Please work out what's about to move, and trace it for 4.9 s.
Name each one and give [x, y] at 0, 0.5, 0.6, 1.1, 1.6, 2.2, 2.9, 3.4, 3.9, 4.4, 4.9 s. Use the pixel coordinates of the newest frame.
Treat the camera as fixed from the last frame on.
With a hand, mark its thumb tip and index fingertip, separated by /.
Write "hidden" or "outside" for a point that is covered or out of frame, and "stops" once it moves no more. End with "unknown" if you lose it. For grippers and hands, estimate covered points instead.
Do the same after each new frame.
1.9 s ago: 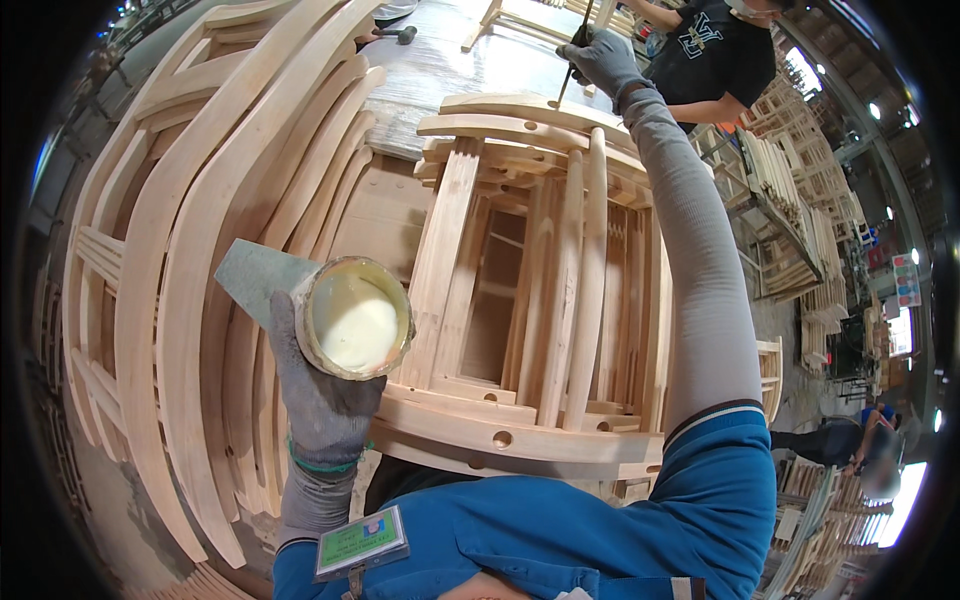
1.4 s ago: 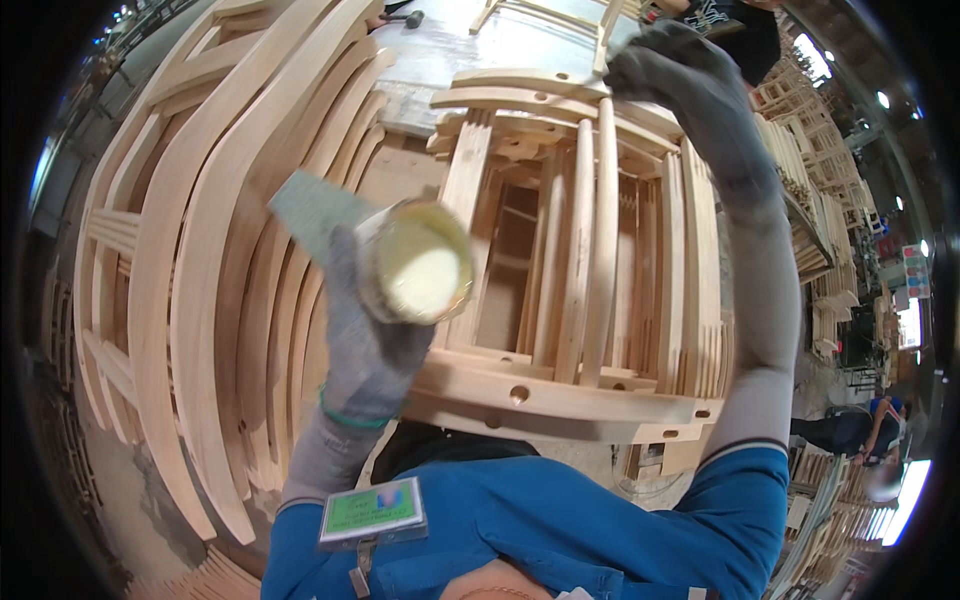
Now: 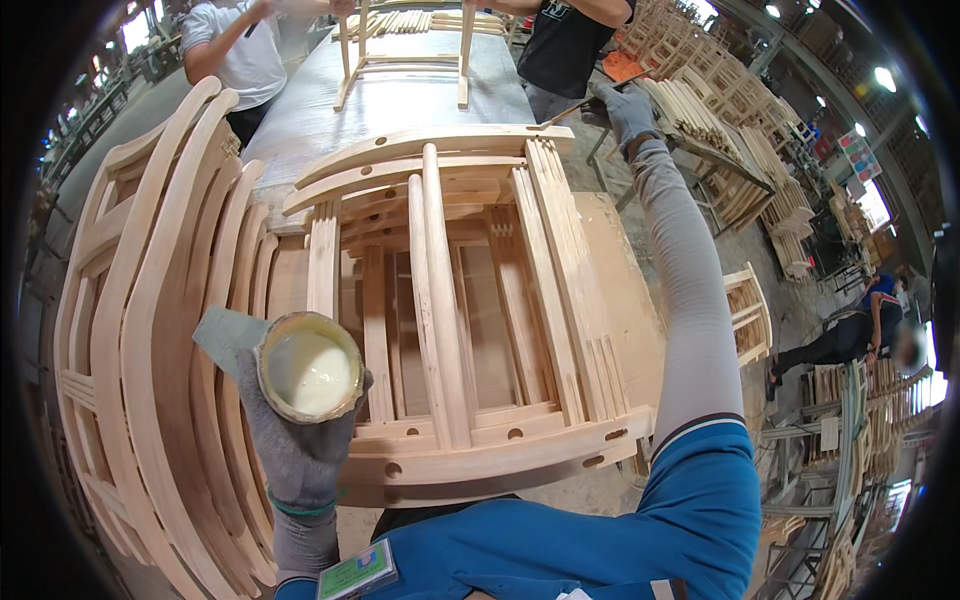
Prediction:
glue cup with metal scraper blade: [309, 367] [300, 361] [296, 365] [288, 369] [287, 375] [404, 380] [522, 451] [456, 440] [425, 440] [431, 442] [536, 480]
thin wooden glue stick: [582, 103] [571, 87] [564, 74] [549, 73] [577, 114] [590, 355] [650, 422] [692, 409] [692, 430] [698, 403] [678, 525]
left hand: [249, 362]/[291, 325] [246, 363]/[276, 324] [242, 366]/[273, 328] [228, 372]/[261, 334] [231, 381]/[261, 344] [330, 349]/[396, 327] [462, 426]/[514, 405] [385, 411]/[456, 394] [354, 413]/[424, 393] [358, 418]/[425, 392] [484, 445]/[550, 426]
right hand: [589, 79]/[595, 89] [557, 75]/[570, 77] [544, 72]/[560, 70] [526, 75]/[536, 74] [575, 98]/[572, 103] [588, 364]/[584, 337] [699, 420]/[675, 408] [717, 398]/[709, 396] [662, 442]/[665, 426] [681, 403]/[685, 393] [650, 530]/[679, 511]

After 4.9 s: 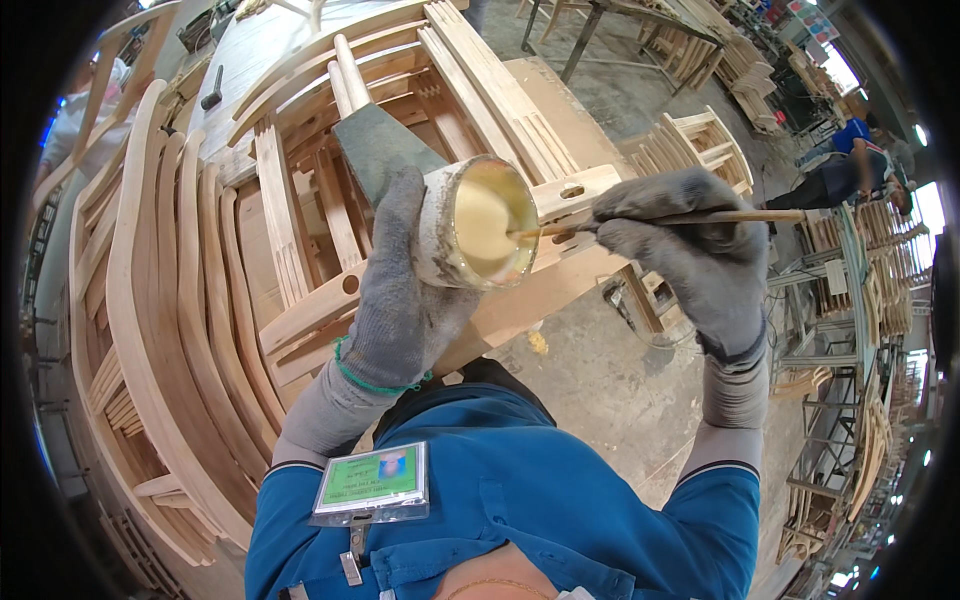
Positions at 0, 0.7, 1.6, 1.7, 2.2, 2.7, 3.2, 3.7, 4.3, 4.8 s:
glue cup with metal scraper blade: [474, 223] [460, 237] [322, 235] [315, 241] [334, 252] [351, 268] [246, 317] [207, 355] [229, 339] [257, 317]
thin wooden glue stick: [654, 222] [661, 214] [620, 197] [625, 198] [670, 209] [480, 191] [408, 227] [353, 300] [355, 282] [308, 237]
left hand: [396, 178]/[473, 167] [387, 203]/[457, 183] [252, 234]/[301, 183] [244, 245]/[292, 193] [255, 246]/[317, 200] [278, 250]/[329, 219] [194, 336]/[229, 286] [172, 388]/[185, 338] [184, 363]/[208, 311] [204, 319]/[239, 273]
right hand: [623, 239]/[645, 202] [689, 199]/[671, 199] [592, 207]/[605, 203] [595, 206]/[610, 206] [657, 213]/[659, 192] [517, 172]/[509, 161] [412, 188]/[410, 190] [335, 323]/[350, 311] [346, 307]/[343, 282] [313, 197]/[319, 189]

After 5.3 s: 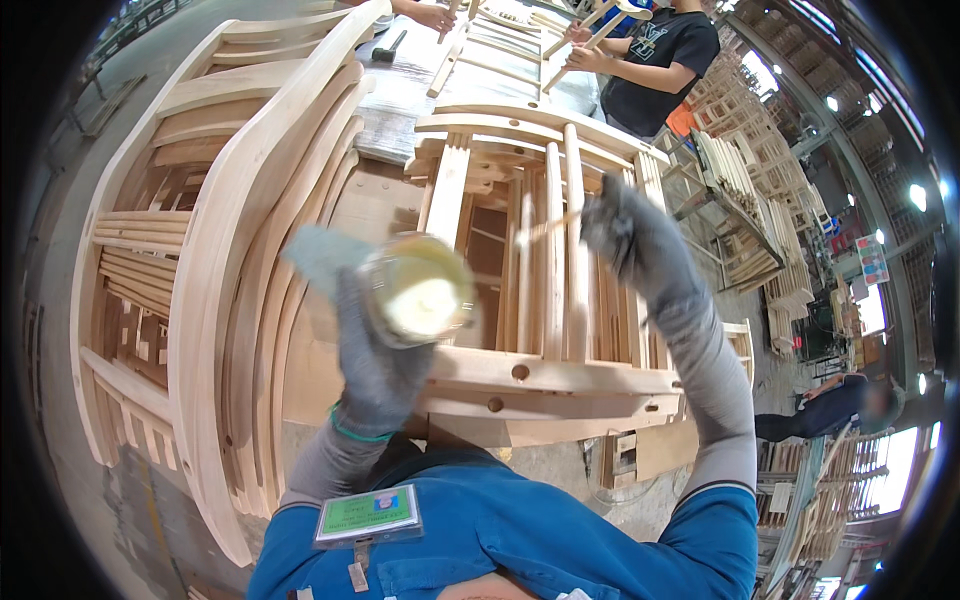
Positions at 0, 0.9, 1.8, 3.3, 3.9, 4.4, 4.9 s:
glue cup with metal scraper blade: [415, 291] [334, 321] [341, 318] [543, 306] [554, 273] [420, 266] [403, 276]
thin wooden glue stick: [585, 213] [534, 81] [675, 267] [673, 329] [671, 216] [667, 152] [649, 126]
wooden chair frame with curved rails and round rung: [578, 237] [578, 237] [573, 240] [532, 201] stops
left hand: [339, 277]/[403, 241] [273, 326]/[318, 293] [287, 323]/[321, 290] [494, 267]/[540, 260] [515, 233]/[561, 231] [375, 244]/[414, 229] [353, 257]/[396, 239]
right hand: [622, 188]/[598, 191] [518, 78]/[525, 83] [659, 265]/[681, 234] [666, 333]/[665, 311] [700, 205]/[681, 202] [672, 137]/[673, 143] [637, 119]/[646, 121]

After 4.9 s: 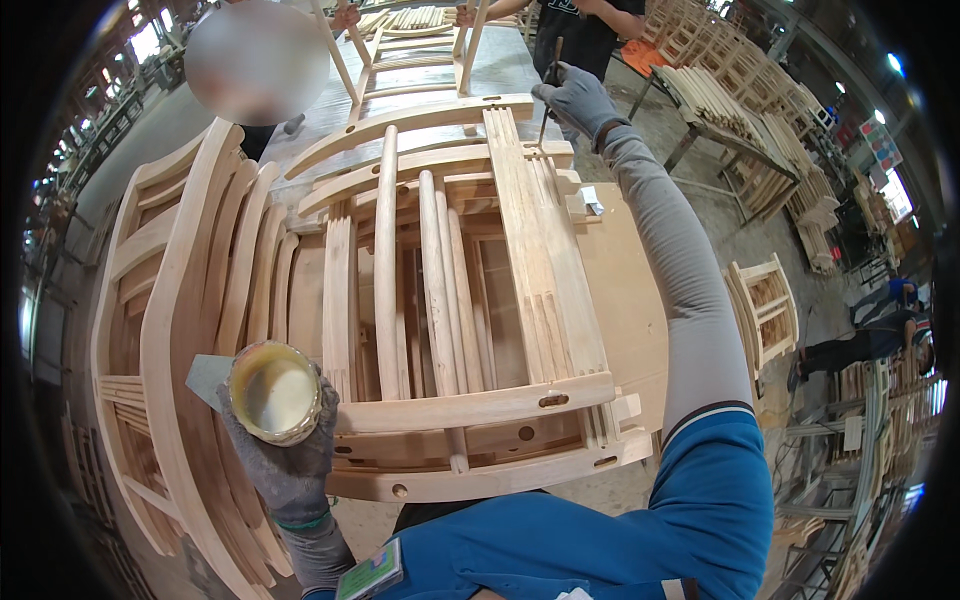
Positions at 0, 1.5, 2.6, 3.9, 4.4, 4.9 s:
glue cup with metal scraper blade: [276, 393] [277, 590] outside outside outside outside
thin wooden glue stick: [550, 90] [378, 365] [220, 590] [160, 539] [158, 533] outside
left hand: [223, 397]/[265, 359] [236, 588]/[250, 561] outside/[200, 598] outside/[189, 599] outside/[188, 595] outside
right hand: [530, 88]/[547, 86] [403, 367]/[367, 320] [217, 591]/[213, 582] [163, 544]/[171, 539] [162, 537]/[166, 531] outside

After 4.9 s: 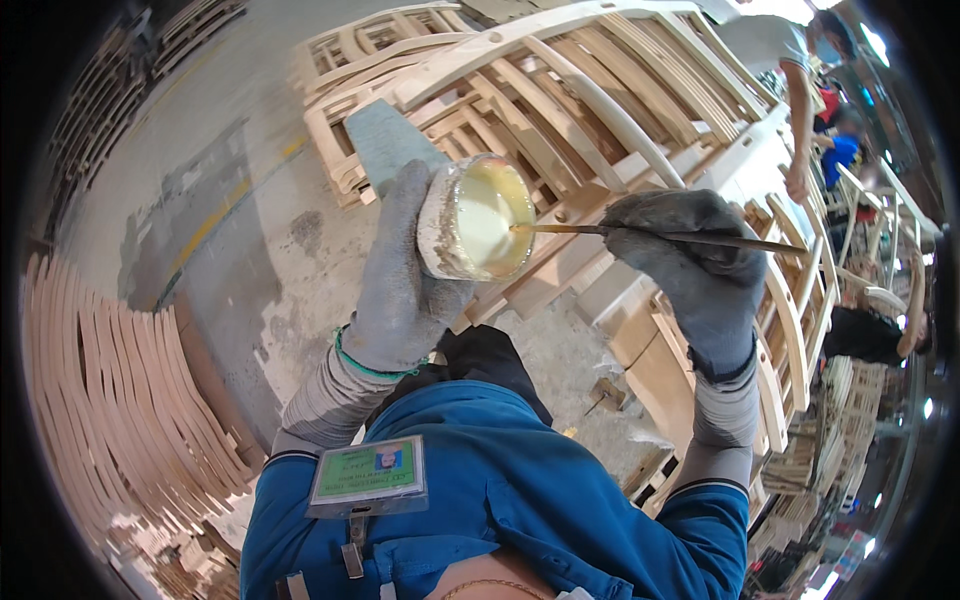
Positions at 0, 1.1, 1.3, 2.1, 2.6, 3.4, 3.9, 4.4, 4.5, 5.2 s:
glue cup with metal scraper blade: [475, 219] [354, 117] [339, 118] [371, 31] outside [465, 0] outside outside outside outside
thin wooden glue stick: [657, 235] outside outside outside outside outside outside outside outside outside
left hand: [483, 288]/[422, 169] [300, 107]/[347, 91] [287, 106]/[333, 91] [338, 21]/[369, 23] outside outside outside outside outside outside
right hand: [626, 256]/[639, 225] outside outside outside outside outside outside outside outside/[651, 3] outside

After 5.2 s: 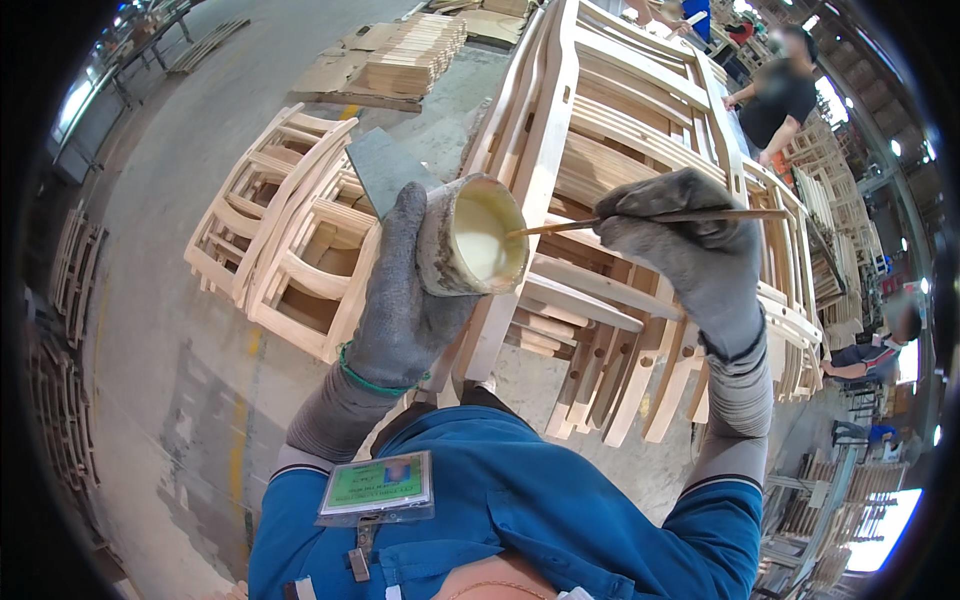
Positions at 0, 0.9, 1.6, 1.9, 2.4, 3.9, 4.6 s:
glue cup with metal scraper blade: [473, 235] [532, 208] [441, 187] [451, 186] [435, 188] [558, 258] [605, 276]
thin wooden glue stick: [645, 220] [768, 197] [761, 153] [758, 149] [760, 156] [774, 372] [694, 290]
left hand: [401, 204]/[466, 196] [469, 164]/[529, 163] [389, 162]/[427, 145] [395, 161]/[436, 143] [388, 161]/[425, 148] [506, 214]/[569, 211] [566, 222]/[617, 234]
right hand: [621, 235]/[626, 211] [795, 192]/[781, 192] [749, 149]/[758, 150] [747, 147]/[759, 149] [747, 161]/[756, 162] [777, 370]/[785, 351] [735, 296]/[721, 282]

